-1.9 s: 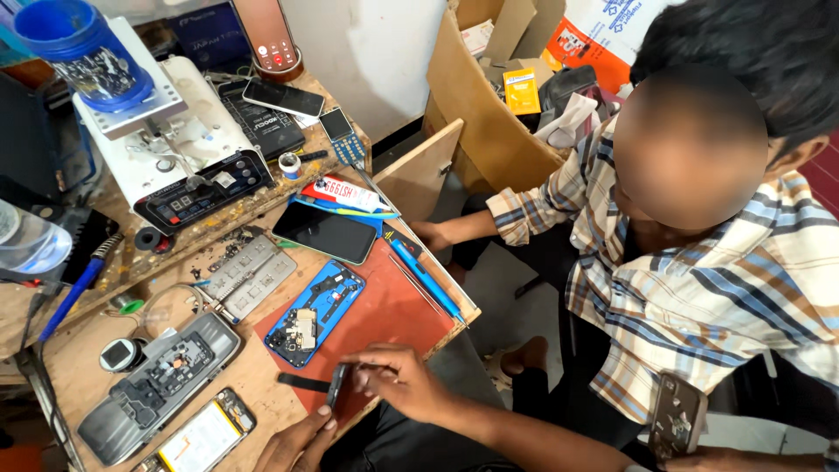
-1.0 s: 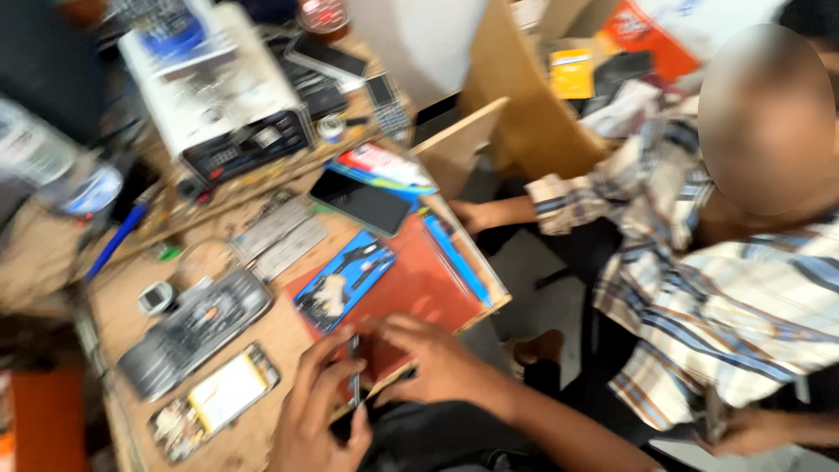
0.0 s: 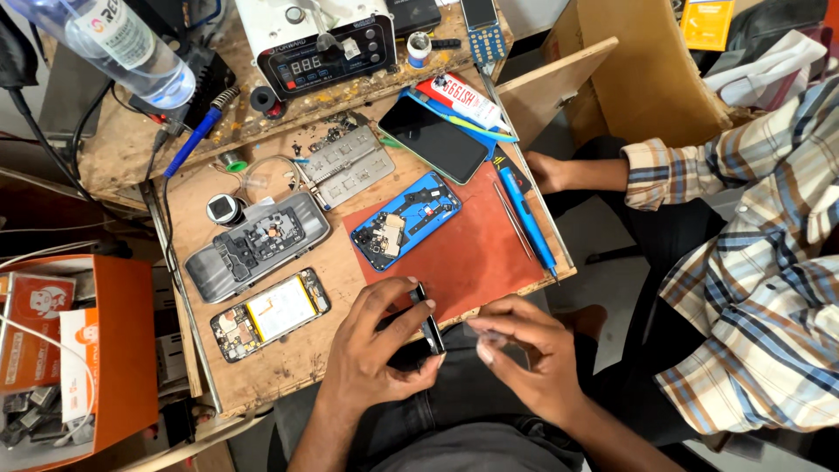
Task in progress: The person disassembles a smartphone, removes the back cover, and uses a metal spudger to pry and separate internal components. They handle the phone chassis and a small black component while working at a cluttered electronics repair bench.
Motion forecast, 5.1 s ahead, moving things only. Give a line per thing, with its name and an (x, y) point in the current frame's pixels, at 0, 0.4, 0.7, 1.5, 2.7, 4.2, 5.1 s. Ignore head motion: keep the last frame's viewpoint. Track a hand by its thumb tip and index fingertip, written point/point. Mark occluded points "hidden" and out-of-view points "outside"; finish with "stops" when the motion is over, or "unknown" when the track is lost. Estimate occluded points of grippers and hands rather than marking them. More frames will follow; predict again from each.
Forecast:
phone display panel with flex cable: (430, 319) (431, 317) (432, 318) (424, 325) (419, 321) (430, 315) (440, 344)
small clear plastic pry card: (490, 337) (456, 351) (450, 350) (441, 344) (441, 346) (456, 304) (461, 315)
left hand: (434, 354)/(427, 304) (440, 356)/(428, 304) (439, 355)/(428, 303) (437, 357)/(419, 307) (428, 346)/(415, 299) (359, 355)/(430, 318) (427, 359)/(424, 352)
right hand: (484, 347)/(476, 327) (468, 357)/(476, 352) (458, 352)/(469, 350) (442, 346)/(445, 342) (449, 348)/(446, 345) (460, 295)/(462, 289) (469, 317)/(478, 313)

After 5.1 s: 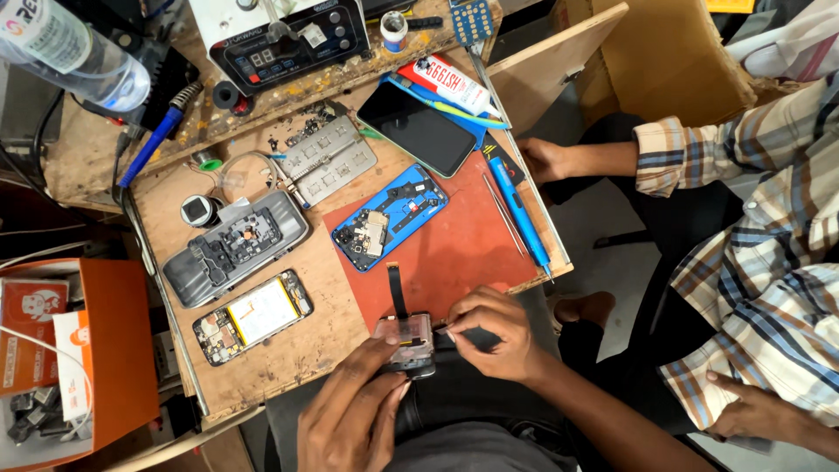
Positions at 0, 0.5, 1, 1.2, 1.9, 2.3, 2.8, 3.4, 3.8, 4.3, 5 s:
phone display panel with flex cable: (412, 367) (416, 367) (412, 346) (415, 351) (418, 373) (418, 378) (418, 385) (415, 392) (415, 388) (413, 390) (399, 384)
phone chassis with silver plate: (406, 337) (408, 339) (410, 331) (413, 331) (408, 341) (410, 339) (412, 341) (410, 343) (405, 341) (410, 342) (418, 316)
left hand: (399, 382)/(394, 376) (407, 380)/(399, 377) (406, 360)/(398, 344) (411, 366)/(399, 346) (402, 394)/(399, 376) (403, 403)/(396, 384) (387, 408)/(389, 395) (392, 428)/(389, 411) (391, 423)/(386, 409) (392, 418)/(386, 409) (371, 431)/(384, 409)
right hand: (450, 330)/(459, 327) (443, 334)/(447, 331) (442, 330)/(445, 330) (443, 329)/(444, 325) (462, 319)/(463, 311) (446, 335)/(446, 329) (446, 334)/(450, 328) (445, 338)/(448, 330) (458, 325)/(458, 317) (448, 347)/(438, 321) (432, 323)/(438, 316)

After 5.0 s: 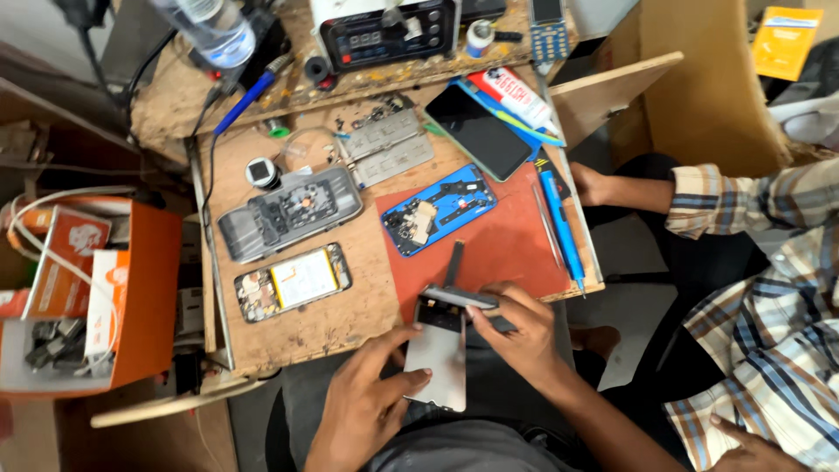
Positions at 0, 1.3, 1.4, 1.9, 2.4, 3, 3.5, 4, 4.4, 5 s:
phone display panel with flex cable: (438, 355) (451, 327) (451, 328) (459, 311) (466, 314) (443, 336) (428, 359) (360, 329) (347, 344) (449, 342)
phone chassis with silver plate: (461, 298) (511, 310) (512, 312) (528, 277) (551, 253) (557, 241) (570, 243) (509, 260) (500, 258) (500, 258)
left hand: (404, 395)/(423, 374) (489, 316)/(451, 292) (490, 311)/(448, 295) (476, 309)/(446, 293) (469, 317)/(451, 286) (451, 336)/(445, 308) (454, 370)/(418, 308) (312, 336)/(374, 280) (393, 368)/(360, 301) (472, 376)/(453, 312)
right hand: (473, 306)/(482, 300) (512, 315)/(529, 311) (509, 316)/(526, 312) (532, 298)/(545, 294) (559, 277)/(559, 282) (568, 261)/(566, 262) (581, 260)/(579, 262) (526, 273)/(524, 275) (512, 283)/(524, 286) (474, 339)/(469, 325)

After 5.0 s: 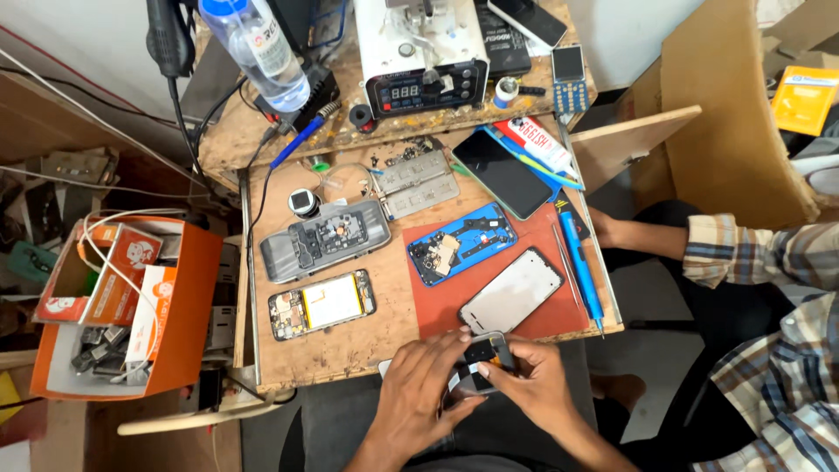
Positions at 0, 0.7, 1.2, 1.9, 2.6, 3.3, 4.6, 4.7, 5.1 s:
phone display panel with flex cable: (459, 367) (472, 354) (475, 354) (478, 336) (479, 332) (478, 348) hidden hidden hidden
clear spray bottle: (260, 50) (260, 50) (260, 50) (249, 44) (193, 82) (207, 100) stops
left hand: (480, 402)/(463, 337) (455, 392)/(438, 330) (459, 394)/(448, 337) (278, 63)/(218, 26) (219, 107)/(161, 70) (450, 383)/(451, 315) unknown
right hand: (484, 367)/(480, 353) (511, 349)/(501, 345) (512, 347)/(504, 347) (526, 332)/(513, 329) (527, 333)/(516, 331) (524, 345)/(509, 341) (543, 329)/(513, 325) stops

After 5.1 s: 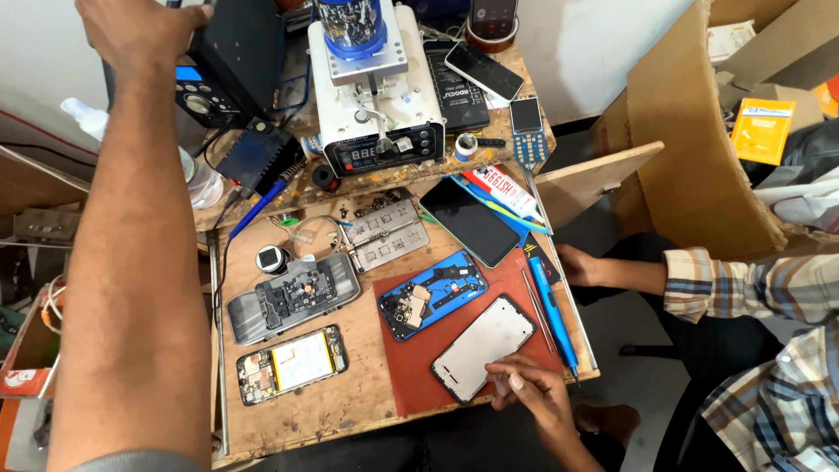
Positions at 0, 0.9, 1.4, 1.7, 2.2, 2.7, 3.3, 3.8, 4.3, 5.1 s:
phone chassis with silver plate: (484, 347) (484, 347) (432, 380) (384, 400) (438, 397) (378, 399) (360, 395) (352, 395) (376, 379) (379, 379)
thin metal spudger: (537, 309) (537, 309) (537, 309) (537, 309) (537, 309) (537, 309) (518, 285) (468, 332) (418, 366) (416, 366)
small clear plastic pry card: (499, 384) (541, 368) (525, 355) (515, 347) (499, 334) stops
left hand: (199, 13)/outside (483, 398)/(445, 319) (433, 406)/(408, 348) (400, 418)/(366, 356) outside/(409, 416) (338, 360)/(402, 336) (329, 365)/(391, 335) (329, 362)/(390, 324) (354, 355)/(395, 334) (358, 357)/(394, 336)
right hand: (515, 375)/(490, 368) (540, 352)/(547, 334) (534, 347)/(537, 339) (499, 340)/(505, 322) (455, 391)/(456, 362) (470, 354)/(485, 338) (519, 306)/(525, 305) (467, 318)/(453, 337) (384, 349)/(384, 340) (388, 350)/(387, 339)

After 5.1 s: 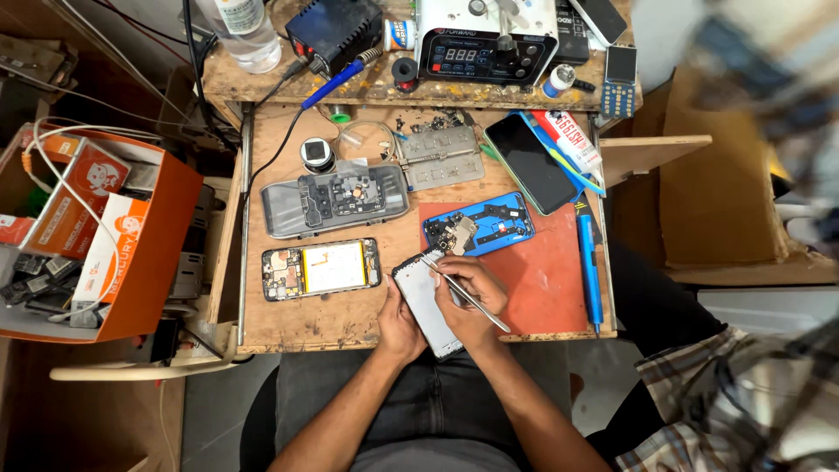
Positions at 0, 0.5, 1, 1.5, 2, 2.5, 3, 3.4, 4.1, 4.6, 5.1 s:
phone chassis with silver plate: (431, 303) (432, 303) (432, 303) (432, 302) (433, 302) (452, 313) (459, 297) (462, 303) (472, 304) (475, 304) (478, 307)
thin metal spudger: (469, 298) (473, 296) (480, 296) (482, 294) (492, 295) (512, 272) (513, 274) (512, 272) (539, 282) (548, 279) (555, 270)
right hand: (438, 277)/(443, 266) (444, 271)/(449, 265) (448, 269)/(452, 262) (452, 266)/(456, 260) (454, 265)/(459, 259) (461, 261)/(468, 253) (460, 268)/(467, 260) (461, 273)/(465, 265) (487, 274)/(491, 269) (498, 274)/(499, 270) (504, 272)/(503, 268)

